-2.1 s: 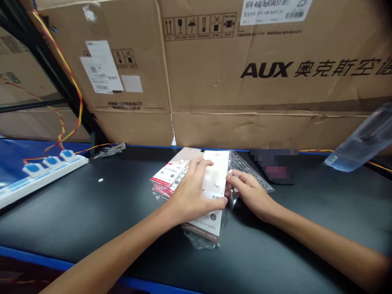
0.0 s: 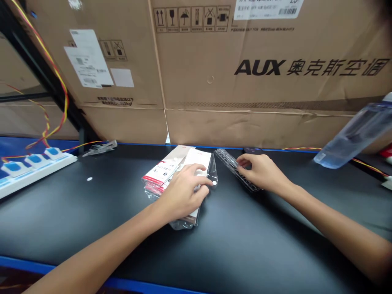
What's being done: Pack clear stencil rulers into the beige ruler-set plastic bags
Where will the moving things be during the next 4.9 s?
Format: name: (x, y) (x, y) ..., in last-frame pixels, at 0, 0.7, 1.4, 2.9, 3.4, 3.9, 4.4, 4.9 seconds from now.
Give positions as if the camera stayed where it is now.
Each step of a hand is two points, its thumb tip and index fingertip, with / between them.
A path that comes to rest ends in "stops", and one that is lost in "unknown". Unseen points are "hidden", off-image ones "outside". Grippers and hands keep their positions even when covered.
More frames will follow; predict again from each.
beige ruler-set bag with brown trim: (192, 185) (186, 181) (200, 194) (196, 195) stops
clear stencil ruler: (240, 171) (261, 188) (231, 193) (212, 207) (206, 211) hidden hidden hidden
left hand: (204, 186)/(214, 188) (197, 178)/(198, 164) (209, 191)/(213, 177) (206, 187)/(211, 184) (204, 186)/(209, 184) (203, 185)/(208, 181) (202, 184)/(206, 178) (204, 184)/(206, 170)
right hand: (240, 167)/(237, 165) (239, 174)/(240, 171) (222, 181)/(228, 180) (217, 203)/(217, 192) (215, 216)/(210, 206) (214, 230)/(199, 220) (213, 234)/(200, 221) (221, 203)/(209, 191)

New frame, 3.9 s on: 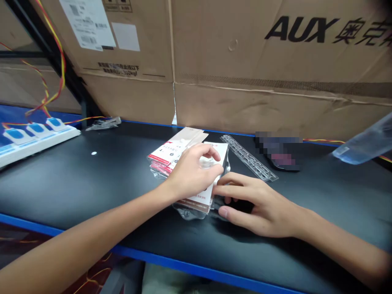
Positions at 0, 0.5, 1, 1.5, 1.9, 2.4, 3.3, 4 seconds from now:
beige ruler-set bag with brown trim: (204, 176) (203, 175) (206, 176) (212, 178) (211, 175) (210, 173) (218, 166) (218, 177)
left hand: (215, 167)/(221, 163) (213, 165)/(218, 160) (216, 166)/(219, 151) (220, 178)/(231, 154) (219, 175)/(225, 146) (224, 178)/(220, 137) (222, 159)/(223, 142) (238, 171)/(232, 151)
right hand: (226, 213)/(210, 202) (223, 216)/(209, 203) (232, 187)/(221, 173) (231, 187)/(211, 171) (232, 185)/(215, 171) (235, 181)/(222, 173) (243, 160)/(254, 139) (234, 169)/(240, 151)

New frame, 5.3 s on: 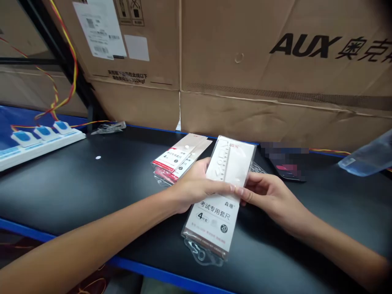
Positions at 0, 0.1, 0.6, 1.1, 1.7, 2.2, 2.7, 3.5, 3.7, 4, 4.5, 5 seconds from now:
beige ruler-set bag with brown trim: (220, 195) (218, 194) (227, 184) (224, 182) (223, 170) (221, 161) (220, 159) (224, 152) stops
clear stencil ruler: (220, 167) (218, 167) (220, 170) (218, 166) (215, 157) (214, 152) (214, 149) (214, 149) (214, 149) (214, 149) hidden hidden
beige ruler-set bag with red trim: (181, 153) (181, 153) (181, 153) (181, 153) (181, 153) (181, 153) (181, 153) (181, 154) (181, 154) (183, 155) (236, 215) (229, 216)
clear stencil ruler: hidden hidden hidden hidden (253, 168) (256, 174) (259, 181) (261, 183) (262, 186) (264, 185) (259, 187) (262, 199)
left hand: (244, 192)/(235, 171) (240, 187)/(231, 171) (224, 183)/(225, 162) (226, 182)/(222, 173) (233, 191)/(225, 174) (231, 188)/(226, 170) (231, 189)/(222, 165) (184, 146)/(182, 148) (192, 151)/(184, 148) (188, 151)/(187, 147) (233, 193)/(237, 184) (225, 201)/(236, 198)
right hand: (235, 195)/(227, 188) (233, 188)/(226, 181) (240, 174)/(240, 163) (232, 200)/(225, 185) (250, 174)/(243, 158) (254, 172)/(248, 169) (252, 172)/(248, 169) (254, 180)/(250, 162) (254, 177)/(248, 164) (253, 176)/(247, 165) (248, 173)/(246, 157) (240, 195)/(235, 179)

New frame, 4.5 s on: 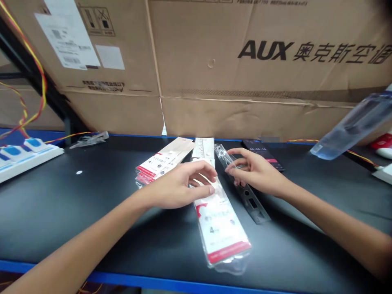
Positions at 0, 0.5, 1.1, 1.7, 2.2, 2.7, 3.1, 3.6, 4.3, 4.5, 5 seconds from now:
beige ruler-set bag with red trim: (216, 212) (214, 214) (212, 213) (211, 211) (209, 212) (211, 211) (208, 206) (208, 203) (208, 203) (206, 204) (211, 203)
clear stencil ruler: (241, 182) (243, 194) (248, 205) (250, 203) (252, 211) (247, 198) (252, 212) (247, 200) (231, 208) (228, 208) (232, 205)
left hand: (214, 192)/(218, 183) (210, 200)/(221, 196) (205, 200)/(207, 198) (204, 194)/(207, 193) (201, 196)/(208, 194) (202, 193)/(205, 192) (203, 189)/(203, 188) (201, 187)/(201, 186) (203, 188)/(205, 186) (203, 188)/(206, 185) (208, 186)/(208, 184)
right hand: (230, 171)/(227, 155) (223, 193)/(218, 178) (229, 202)/(212, 180) (232, 199)/(221, 189) (235, 213)/(216, 184) (236, 198)/(219, 182) (236, 200)/(222, 193) (252, 207)/(256, 199) (236, 207)/(231, 208) (240, 218)/(228, 207) (232, 205)/(229, 189)

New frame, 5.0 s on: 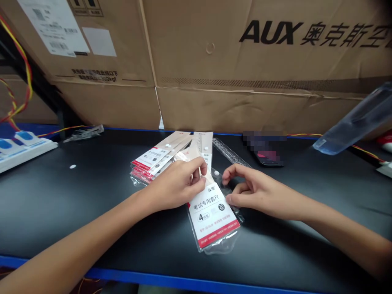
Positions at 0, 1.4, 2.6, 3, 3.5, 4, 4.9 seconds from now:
beige ruler-set bag with red trim: (206, 198) (220, 171) (235, 177) (223, 157) (226, 174) (231, 175) (206, 157)
clear stencil ruler: (228, 200) (215, 152) (228, 155) (214, 140) (220, 149) (228, 154) (199, 145)
left hand: (203, 181)/(204, 179) (217, 173)/(222, 177) (233, 208)/(231, 207) (224, 181)/(225, 182) (229, 208)/(234, 203) (230, 218)/(229, 220) (205, 167)/(197, 157)
right hand: (228, 200)/(226, 184) (242, 170)/(238, 166) (231, 170)/(232, 159) (254, 147)/(248, 142) (241, 165)/(229, 156) (242, 170)/(227, 162) (227, 179)/(222, 157)

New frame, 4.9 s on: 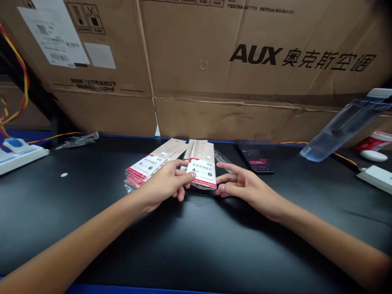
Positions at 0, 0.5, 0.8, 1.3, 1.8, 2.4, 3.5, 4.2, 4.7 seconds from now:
beige ruler-set bag with red trim: (201, 164) (200, 162) (200, 161) (196, 161) (197, 148) stops
beige ruler-set bag with red trim: (156, 161) (156, 161) (156, 161) (156, 161) (157, 163) (158, 165) (194, 194) (190, 194) (189, 186)
clear stencil ruler: (228, 163) (228, 163) (228, 163) (229, 166) (229, 167) (230, 165) (230, 171) (222, 181) (227, 180)
left hand: (199, 174)/(192, 165) (200, 178)/(189, 165) (199, 176)/(188, 169) (190, 170)/(182, 169) (169, 160)/(165, 158) (164, 160)/(162, 158) (205, 200)/(214, 197) (205, 198)/(206, 189) (195, 178)/(197, 177)
right hand: (220, 187)/(216, 165) (220, 193)/(210, 168) (221, 192)/(211, 169) (234, 177)/(228, 173) (238, 174)/(232, 163) (240, 173)/(234, 160) (226, 180)/(226, 177) (222, 183)/(220, 186) (229, 184)/(230, 189)

